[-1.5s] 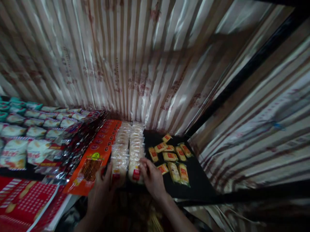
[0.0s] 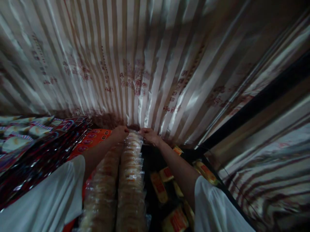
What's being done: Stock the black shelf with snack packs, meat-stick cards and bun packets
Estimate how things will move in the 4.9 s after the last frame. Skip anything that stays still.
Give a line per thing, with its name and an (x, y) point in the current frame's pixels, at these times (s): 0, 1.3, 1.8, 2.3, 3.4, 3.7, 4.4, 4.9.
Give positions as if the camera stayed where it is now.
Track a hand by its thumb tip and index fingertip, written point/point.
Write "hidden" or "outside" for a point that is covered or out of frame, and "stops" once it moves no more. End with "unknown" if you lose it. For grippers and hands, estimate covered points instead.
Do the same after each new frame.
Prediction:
row of clear-wrapped round rice crackers: (131, 182) (131, 185) (131, 186) stops
left hand: (127, 133)/(129, 133) (125, 135)/(126, 135) (124, 141)/(126, 142) (124, 139)/(126, 139) (124, 149)/(124, 150) (123, 147)/(124, 149) (123, 154)/(124, 155) (125, 160)/(125, 160)
right hand: (139, 132)/(139, 133) (138, 138)/(140, 140) (140, 137)/(142, 138) (139, 141)/(139, 143) (140, 145)/(141, 149) (139, 149)/(141, 152) (138, 154)/(140, 159) (138, 154)/(139, 157)

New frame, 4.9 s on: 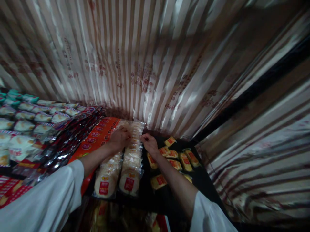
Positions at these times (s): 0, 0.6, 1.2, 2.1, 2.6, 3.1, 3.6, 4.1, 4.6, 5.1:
left hand: (131, 138)/(130, 139) (130, 140)/(131, 141) (130, 137)/(130, 138) (127, 140)/(127, 140) (127, 149)/(127, 149) (126, 146)/(126, 146) (126, 154)/(126, 153) (126, 152)/(127, 148) (128, 162)/(127, 160) (123, 156)/(127, 152)
right hand: (141, 137)/(141, 139) (142, 139)/(142, 143) (139, 141)/(141, 142) (139, 144)/(141, 147) (140, 145)/(141, 148) (139, 150)/(141, 153) (139, 149)/(140, 153) (139, 156)/(141, 159) (139, 153)/(140, 156) (139, 162)/(141, 166)

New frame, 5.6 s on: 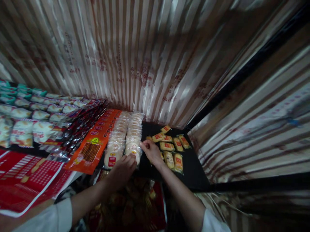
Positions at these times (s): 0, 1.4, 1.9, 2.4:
left hand: (132, 168)/(136, 161) (124, 157)/(121, 146) (133, 165)/(132, 153) (133, 164)/(133, 154)
right hand: (141, 144)/(142, 146) (136, 143)/(141, 137) (143, 140)/(144, 135) unknown

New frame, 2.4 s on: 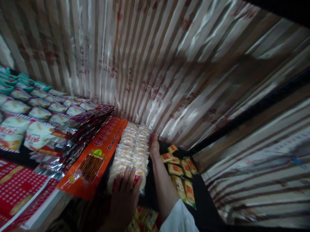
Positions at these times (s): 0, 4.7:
left hand: (141, 191)/(143, 177) (133, 186)/(135, 173)

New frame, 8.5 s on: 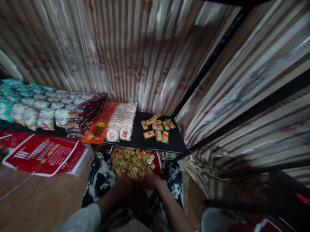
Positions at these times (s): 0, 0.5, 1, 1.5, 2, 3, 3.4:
small yellow bun packet with red label: hidden hidden hidden hidden (137, 155) (145, 137) (145, 126)
left hand: (133, 187)/(134, 183) (122, 152)/(125, 148) (125, 152)/(128, 150) (128, 156)/(131, 155) (129, 156)/(131, 150) (142, 143)/(141, 137) (144, 129)/(144, 130)
right hand: (144, 185)/(145, 184) (132, 157)/(129, 150) (133, 154)/(131, 149) (133, 159)/(130, 153) (140, 156)/(137, 150) (149, 133)/(147, 137) (146, 127)/(145, 128)

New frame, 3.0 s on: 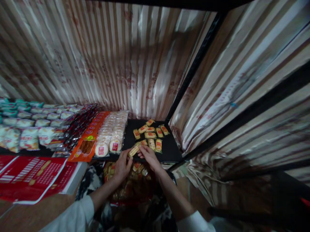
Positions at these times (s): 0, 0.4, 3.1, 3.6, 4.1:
small yellow bun packet with red label: (135, 150) (135, 137) (131, 117) stops
small yellow bun packet with red label: (150, 122) (150, 122) (151, 122) (146, 121) (133, 116)
left hand: (131, 157)/(131, 150) (134, 141)/(134, 142) unknown
right hand: (139, 146)/(137, 149) (136, 139)/(135, 139) (149, 122)/(154, 121) (146, 122)/(148, 121) (133, 119)/(135, 117)

